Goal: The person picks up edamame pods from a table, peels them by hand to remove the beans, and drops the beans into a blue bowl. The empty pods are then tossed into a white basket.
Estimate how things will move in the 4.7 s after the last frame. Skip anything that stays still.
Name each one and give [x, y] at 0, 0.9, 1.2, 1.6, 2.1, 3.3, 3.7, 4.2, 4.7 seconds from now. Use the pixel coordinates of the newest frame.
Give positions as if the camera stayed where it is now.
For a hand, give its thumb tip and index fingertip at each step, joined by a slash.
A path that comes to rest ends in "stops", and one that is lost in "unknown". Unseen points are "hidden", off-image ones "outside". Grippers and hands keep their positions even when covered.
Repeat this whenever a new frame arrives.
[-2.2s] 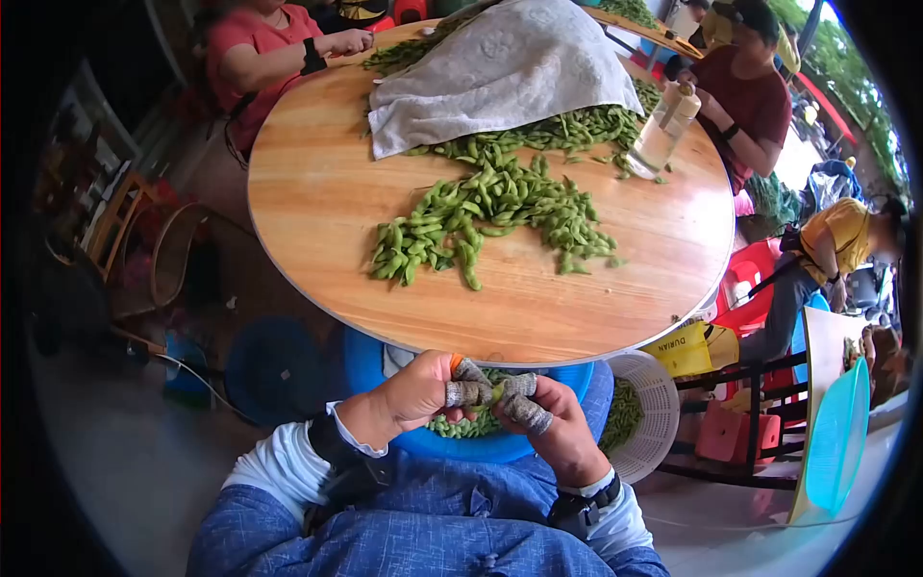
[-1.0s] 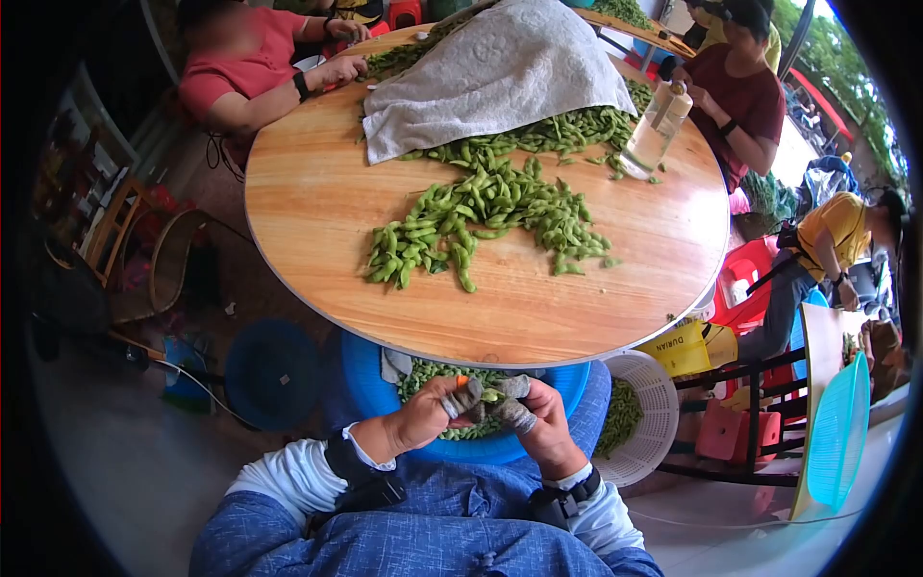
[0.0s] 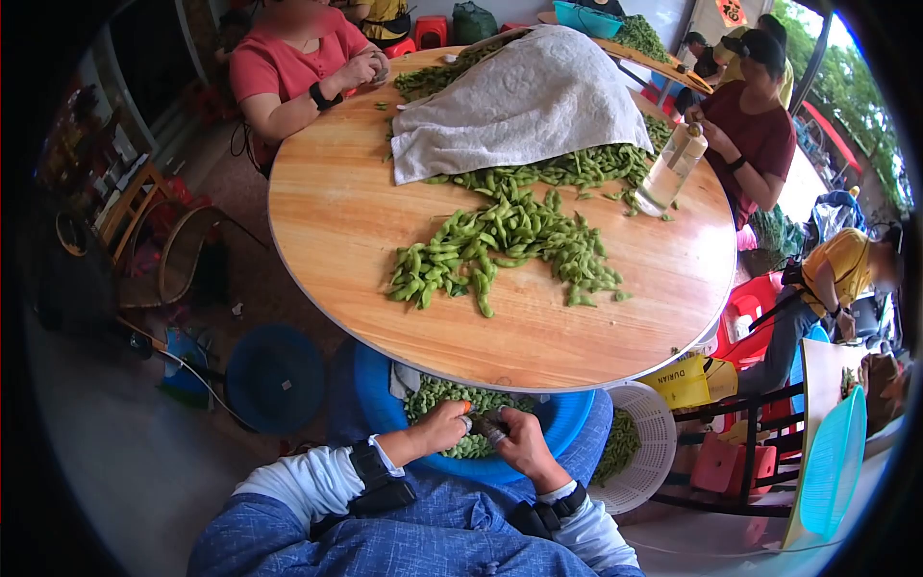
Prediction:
green edamame pod: [477, 424] [476, 423] [621, 424] hidden hidden hidden hidden hidden hidden
green edamame pod: [483, 303] [483, 303] [483, 303] [486, 292] [504, 396] [510, 415] stops
left hand: [464, 423]/[468, 424] [466, 425]/[472, 423] [486, 420]/[483, 401] [494, 307]/[482, 297] [501, 407]/[501, 381] [471, 434]/[474, 422] [477, 428]/[475, 422] [501, 428]/[497, 412] [488, 425]/[494, 412]
right hand: [489, 430]/[491, 429] [492, 428]/[491, 428] [626, 417]/[623, 413] [597, 423]/[592, 419] [523, 396]/[511, 380] [522, 426]/[513, 415] [520, 424]/[511, 409] [514, 418]/[506, 404] [509, 423]/[505, 417]

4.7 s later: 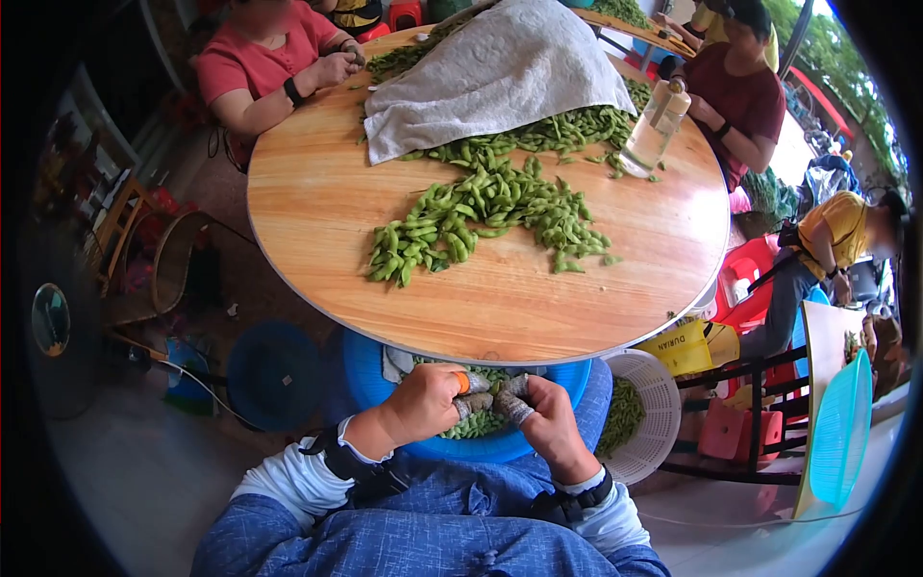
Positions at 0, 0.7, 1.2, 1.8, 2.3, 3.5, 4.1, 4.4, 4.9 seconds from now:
green edamame pod: [495, 389] [490, 402] [493, 392] [497, 385] [484, 388] [467, 393] [623, 409] hidden hidden
left hand: [477, 403]/[482, 389] [485, 412]/[476, 397] [478, 412]/[480, 402] [468, 403]/[473, 388] [472, 373]/[481, 393] [460, 397]/[472, 394] [468, 274]/[449, 276] [440, 246]/[433, 243] [453, 249]/[439, 247]
right hand: [498, 400]/[495, 394] [492, 406]/[493, 407] [503, 400]/[497, 392] [504, 396]/[497, 386] [498, 403]/[494, 389] [481, 404]/[481, 401] [630, 406]/[629, 400] [590, 392]/[585, 385] [537, 397]/[533, 383]

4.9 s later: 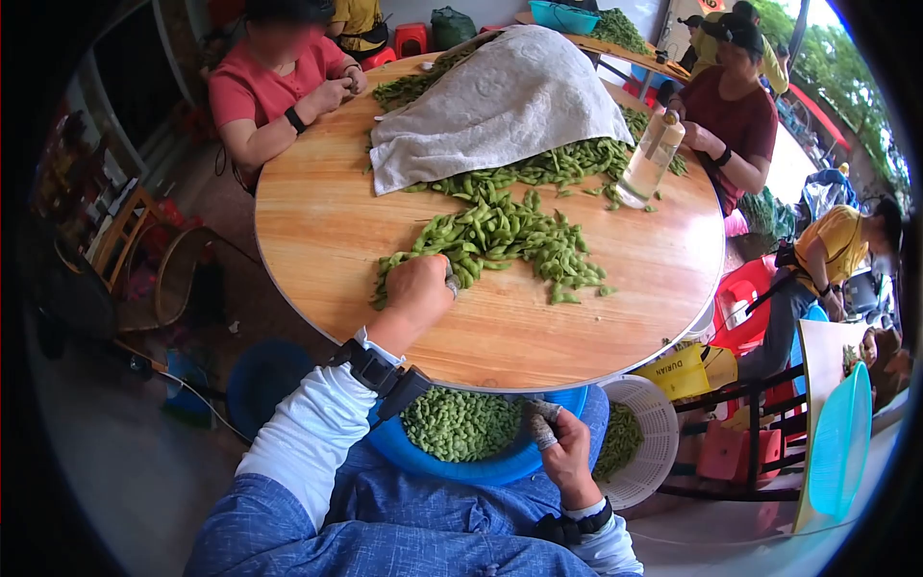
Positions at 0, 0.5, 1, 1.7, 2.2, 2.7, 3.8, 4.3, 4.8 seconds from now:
green edamame pod: hidden [460, 271] [499, 346] [497, 381] [501, 400] [494, 407] [485, 407] [499, 433] [497, 406]
left hand: [455, 280]/[441, 278] [455, 288]/[445, 282] [483, 372]/[486, 357] [475, 399]/[485, 376] [462, 417]/[472, 400] [481, 422]/[480, 407] [475, 416]/[495, 406] [483, 429]/[495, 431] [493, 431]/[498, 412]
right hand: [533, 421]/[529, 408] [531, 423]/[527, 410] [518, 359]/[505, 345] [529, 389]/[527, 368] [517, 414]/[507, 405] [508, 415]/[499, 401] [500, 429]/[497, 416] [520, 433]/[510, 422] [509, 423]/[502, 408]

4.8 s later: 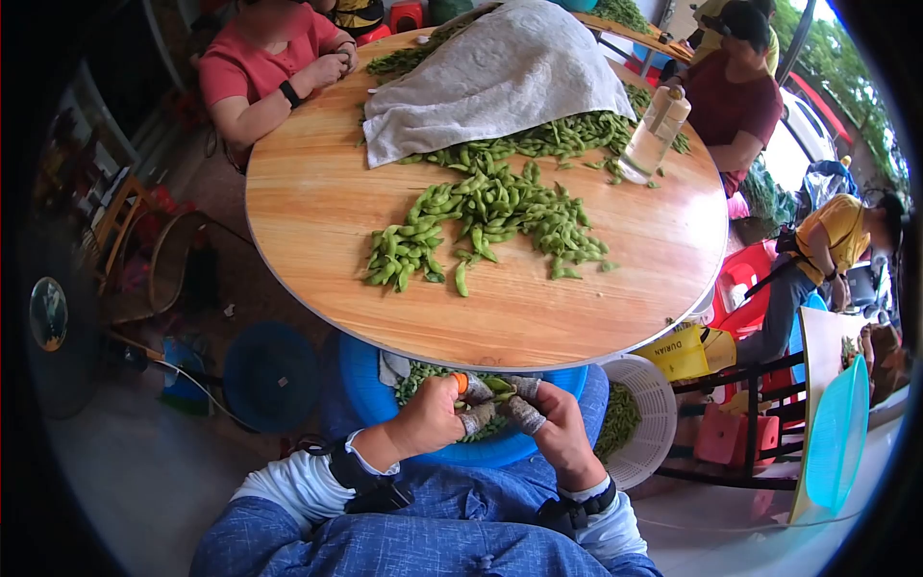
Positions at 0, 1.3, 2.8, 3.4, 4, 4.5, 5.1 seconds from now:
green edamame pod: [496, 387] [494, 384] [472, 382] [463, 376] [466, 372] [474, 377] hidden
left hand: [492, 413]/[497, 393] [487, 410]/[496, 400] [459, 389]/[477, 405] [462, 387]/[483, 379] [464, 392]/[474, 381] [461, 398]/[486, 383] [482, 292]/[453, 274]
right hand: [508, 405]/[501, 388] [516, 402]/[505, 383] [492, 400]/[482, 390] [484, 401]/[475, 380] [476, 405]/[473, 397] [488, 411]/[486, 400] [593, 402]/[591, 395]

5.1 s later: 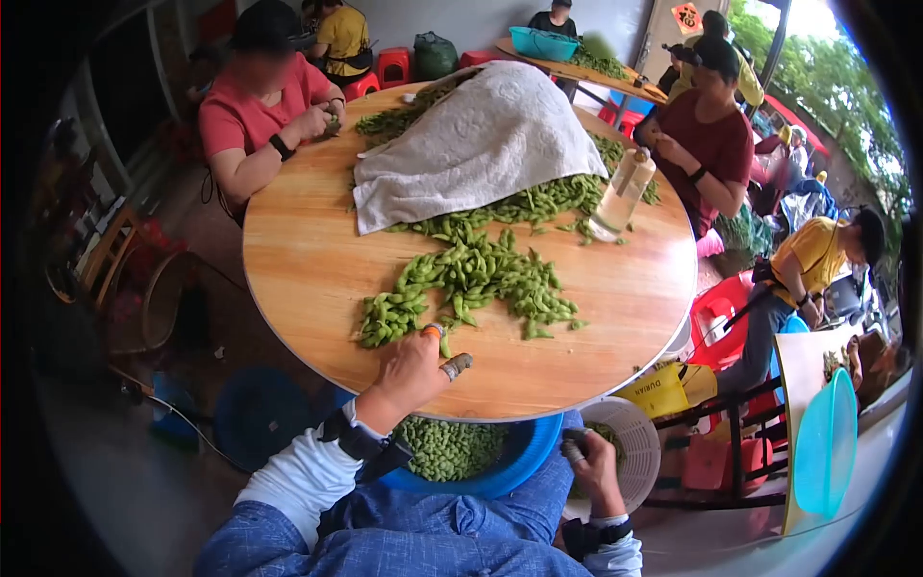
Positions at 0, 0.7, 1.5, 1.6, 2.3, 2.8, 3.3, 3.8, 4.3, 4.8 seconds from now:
green edamame pod: [444, 343] [471, 413] [468, 417] [470, 420] [466, 423] [457, 439] [589, 437] hidden hidden hidden
green edamame pod: [466, 316] [466, 316] [466, 316] [466, 316] [466, 316] [466, 316] [466, 316] [455, 305] [473, 396] [481, 413]
left hand: [463, 355]/[438, 339] [459, 413]/[458, 419] [456, 435]/[458, 413] [459, 436]/[461, 415] [460, 431]/[467, 426] [447, 447]/[461, 445] [458, 449]/[449, 443] [445, 307]/[445, 303] [467, 412]/[460, 400] [466, 428]/[466, 413]
right hand: [566, 445]/[565, 439] [483, 422]/[475, 417] [481, 423]/[471, 421] [479, 427]/[468, 420] [471, 434]/[465, 426] [466, 451]/[456, 442] [580, 449]/[589, 432] [564, 449]/[568, 435] [486, 402]/[477, 384] [496, 425]/[484, 414]

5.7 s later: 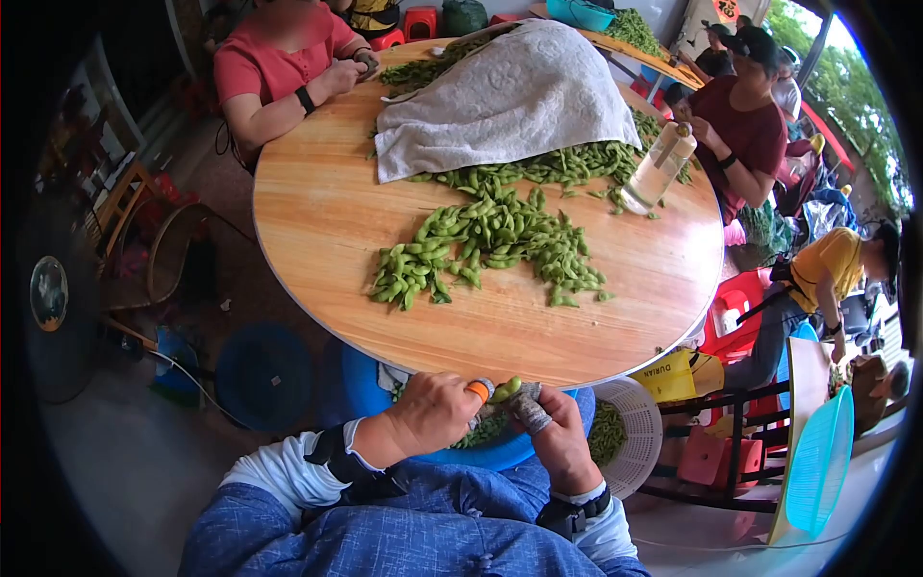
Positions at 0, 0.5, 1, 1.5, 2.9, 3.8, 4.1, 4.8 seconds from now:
green edamame pod: [506, 389] [494, 392] [493, 395] [484, 401] [468, 416] [478, 433] [580, 438] hidden
left hand: [464, 412]/[477, 390] [470, 405]/[487, 384] [484, 399]/[495, 393] [472, 408]/[488, 397] [455, 424]/[471, 419] [460, 431]/[473, 425] [470, 432]/[481, 414] [469, 271]/[463, 267]
right hand: [517, 404]/[504, 396] [505, 398]/[496, 393] [500, 410]/[491, 396] [495, 421]/[487, 407] [492, 437]/[485, 423] [475, 453]/[470, 448] [577, 443]/[572, 437] [551, 401]/[549, 381]

